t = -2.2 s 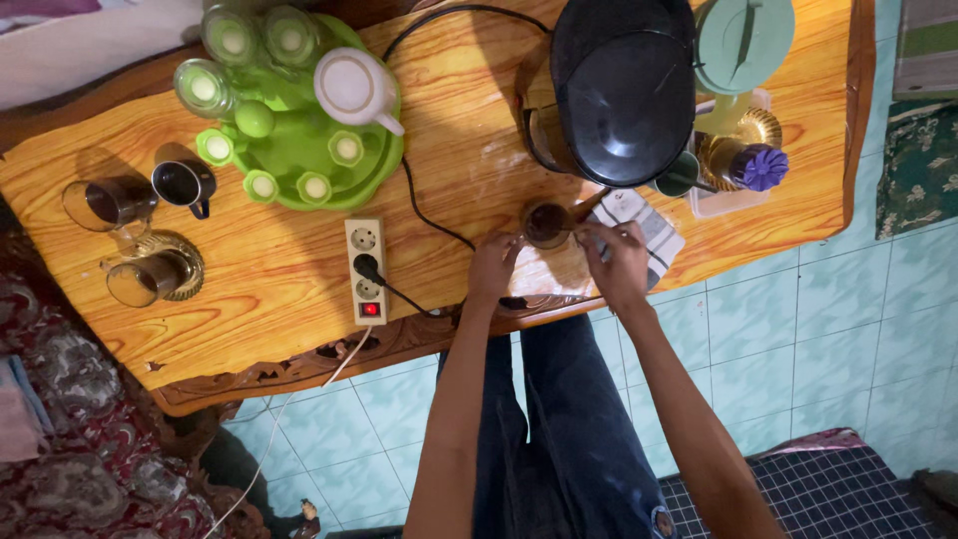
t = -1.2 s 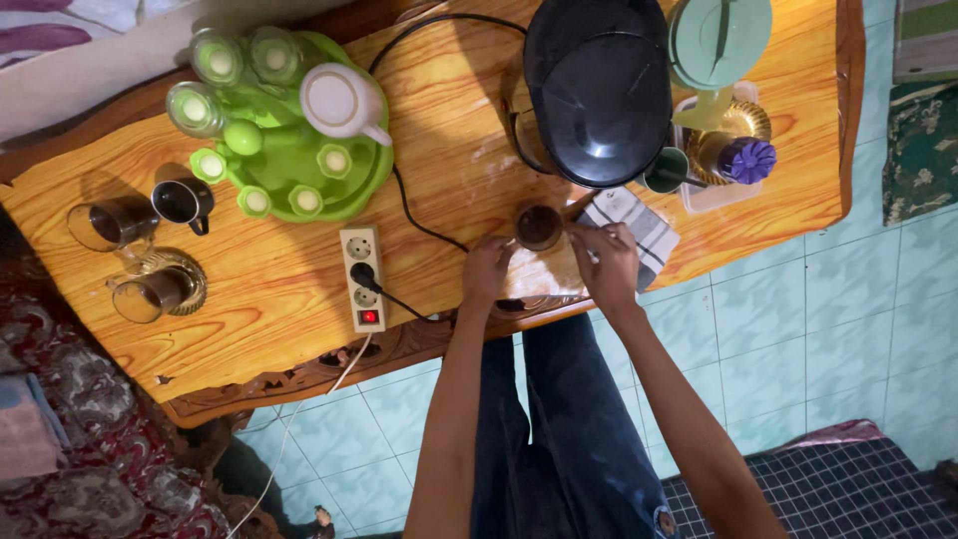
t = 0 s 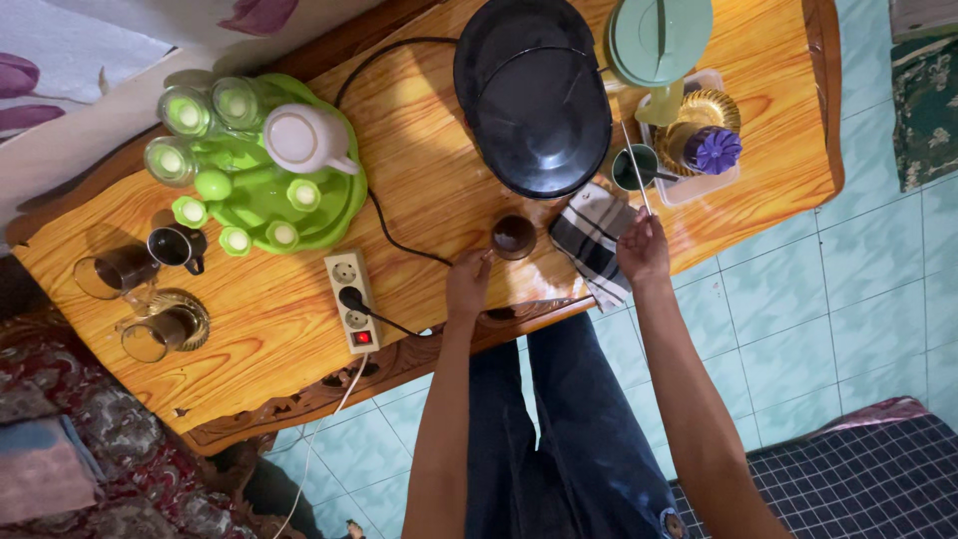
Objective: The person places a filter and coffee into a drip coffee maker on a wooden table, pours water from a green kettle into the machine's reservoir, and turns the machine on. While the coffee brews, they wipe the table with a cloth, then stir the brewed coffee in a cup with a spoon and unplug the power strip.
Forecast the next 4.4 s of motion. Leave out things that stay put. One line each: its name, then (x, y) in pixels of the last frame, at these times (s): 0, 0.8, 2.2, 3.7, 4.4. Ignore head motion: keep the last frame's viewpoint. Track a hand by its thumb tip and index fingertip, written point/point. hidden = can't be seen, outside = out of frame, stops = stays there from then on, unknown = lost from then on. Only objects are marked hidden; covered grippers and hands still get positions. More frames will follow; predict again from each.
glass cup of coffee: (513, 237) (511, 238) (290, 349) (211, 310) (211, 310)
long thin stirring spoon: (636, 169) (633, 199) stops
left hand: (498, 240)/(494, 229) (505, 256)/(499, 247) (278, 386)/(281, 374) (323, 334)/(280, 309) (337, 319)/(299, 293)
right hand: (658, 189)/(643, 181) (563, 247)/(551, 243) (253, 407)/(249, 394) (286, 329)/(301, 308) (294, 323)/(305, 305)

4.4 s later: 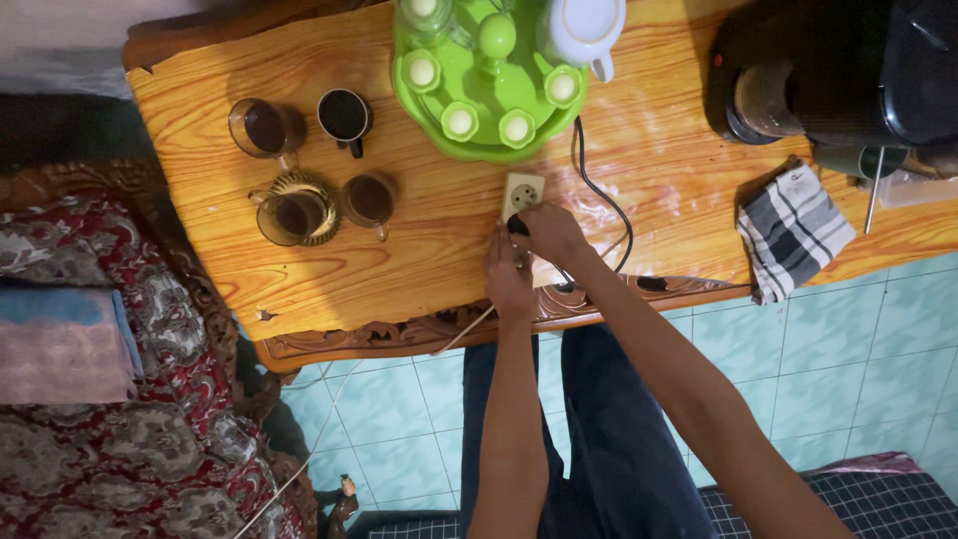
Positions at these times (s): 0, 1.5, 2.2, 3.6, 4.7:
white power strip: (519, 225) (521, 217) (522, 231) (519, 234) (499, 231)
black plug with cord: (519, 225) (486, 238) (622, 160) stops
left hand: (532, 242)/(500, 202) (533, 235)/(497, 203) (505, 283)/(490, 255) (517, 286)/(504, 268) (522, 273)/(497, 265)
right hand: (493, 235)/(506, 218) (467, 251)/(479, 230) (569, 217)/(600, 199) (528, 264)/(536, 262) (498, 260)/(519, 247)

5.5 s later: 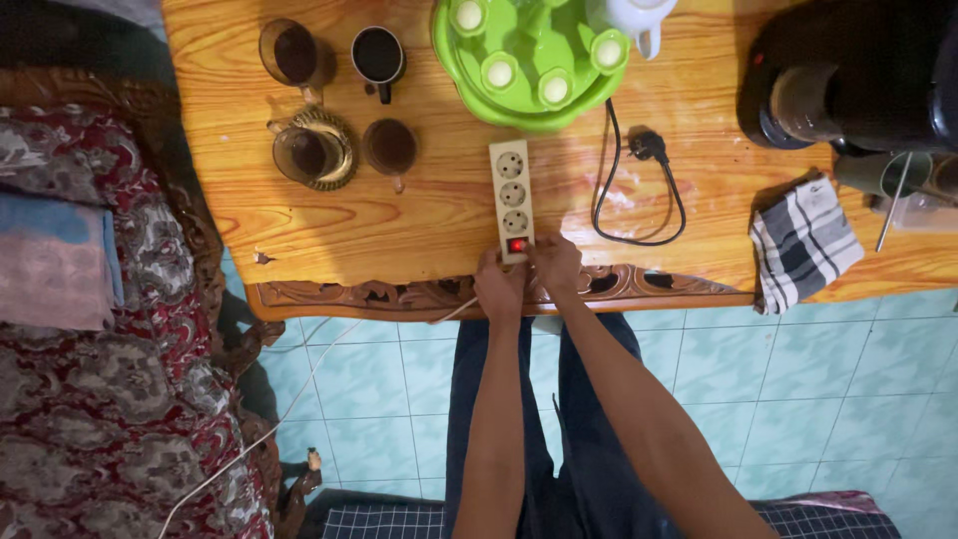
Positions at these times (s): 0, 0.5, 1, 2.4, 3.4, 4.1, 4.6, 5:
black plug with cord: (647, 145) (647, 145) (647, 145) (647, 145) (666, 141) (649, 139) (639, 148) (636, 155)
gray and white plaid cloth: (805, 243) (805, 243) (805, 243) (805, 243) (846, 221) (746, 189) (771, 244) (688, 201)
left hand: (527, 238)/(504, 233) (525, 240)/(498, 230) (514, 218)/(492, 224) (499, 247)/(477, 231) (705, 229)/(701, 219) (650, 233)/(638, 230) (634, 241)/(625, 234) (630, 239)/(621, 231)
right hand: (509, 228)/(525, 219) (509, 226)/(526, 221) (503, 217)/(519, 216) (524, 225)/(538, 218) (834, 189)/(869, 132) (722, 179)/(735, 122) (737, 244)/(741, 197) (644, 202)/(656, 153)

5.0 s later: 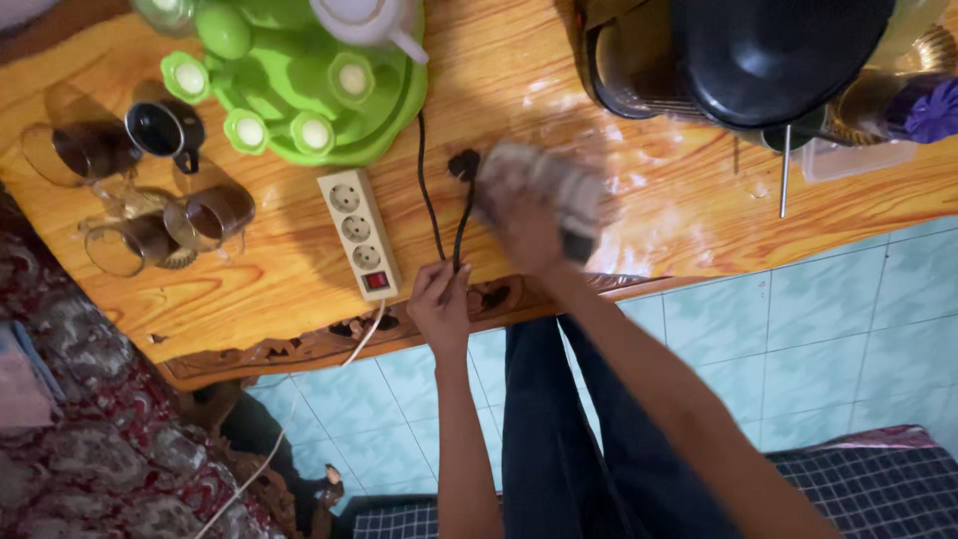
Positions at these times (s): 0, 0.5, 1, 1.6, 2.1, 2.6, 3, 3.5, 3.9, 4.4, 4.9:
long thin stirring spoon: (786, 168) (786, 168) (786, 168) (786, 168) (786, 168) (796, 160) (660, 266) (612, 291) (605, 296) (650, 286) (731, 199)
gray and white plaid cloth: (542, 199) (735, 217) (733, 207) outside outside (854, 237) (808, 164) (773, 137) (722, 178) (784, 222) (943, 187)
dark green cup: (787, 133) (787, 133) (787, 133) (787, 133) (787, 133) (760, 151) (655, 230) (602, 261) (596, 266) (638, 253) (727, 176)
left hand: (465, 265)/(455, 258) (476, 261)/(468, 252) (572, 230)/(556, 214) (732, 231)/(716, 200) (828, 149)/(786, 88) (811, 152)/(773, 101) (700, 227)/(651, 198) (647, 260)/(591, 236) (641, 266)/(583, 242) (689, 257)/(636, 220) (785, 179)/(740, 130)
right hand: (477, 219)/(474, 162) (667, 208)/(693, 161) (660, 229)/(658, 170) (937, 165)/outside outside (823, 250)/(843, 199) (777, 147)/(811, 98) (696, 130)/(708, 79) (635, 183)/(621, 137) (722, 214)/(750, 157) (934, 130)/outside

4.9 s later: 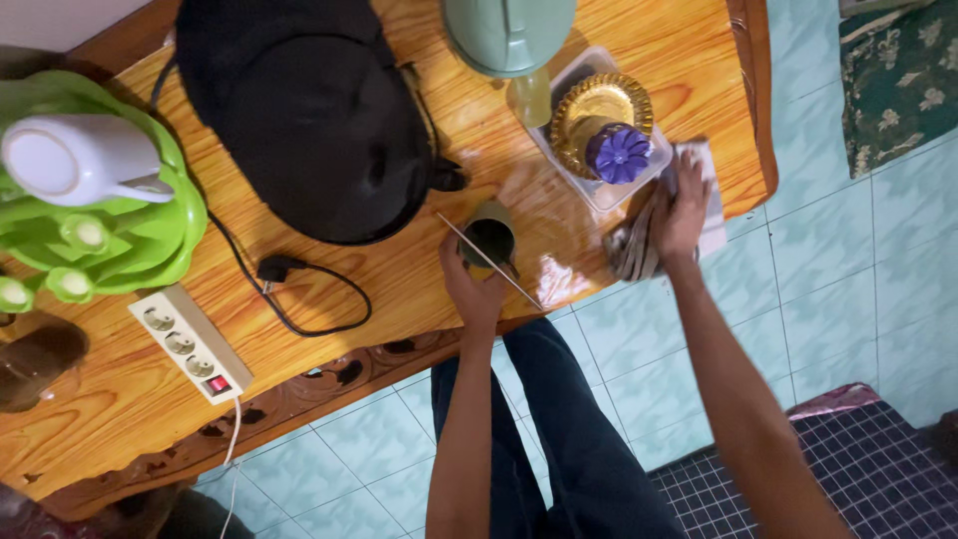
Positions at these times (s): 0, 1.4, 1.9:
long thin stirring spoon: (489, 260) (529, 201) (525, 211)
gray and white plaid cloth: (671, 214) (694, 67) (694, 67)
dark green cup: (488, 238) (519, 186) (527, 194)
left hand: (519, 239)/(459, 208) (548, 188)/(488, 151) (553, 204)/(501, 159)
right hand: (654, 165)/(672, 126) (644, 150)/(652, 126) (565, 234)/(563, 217)

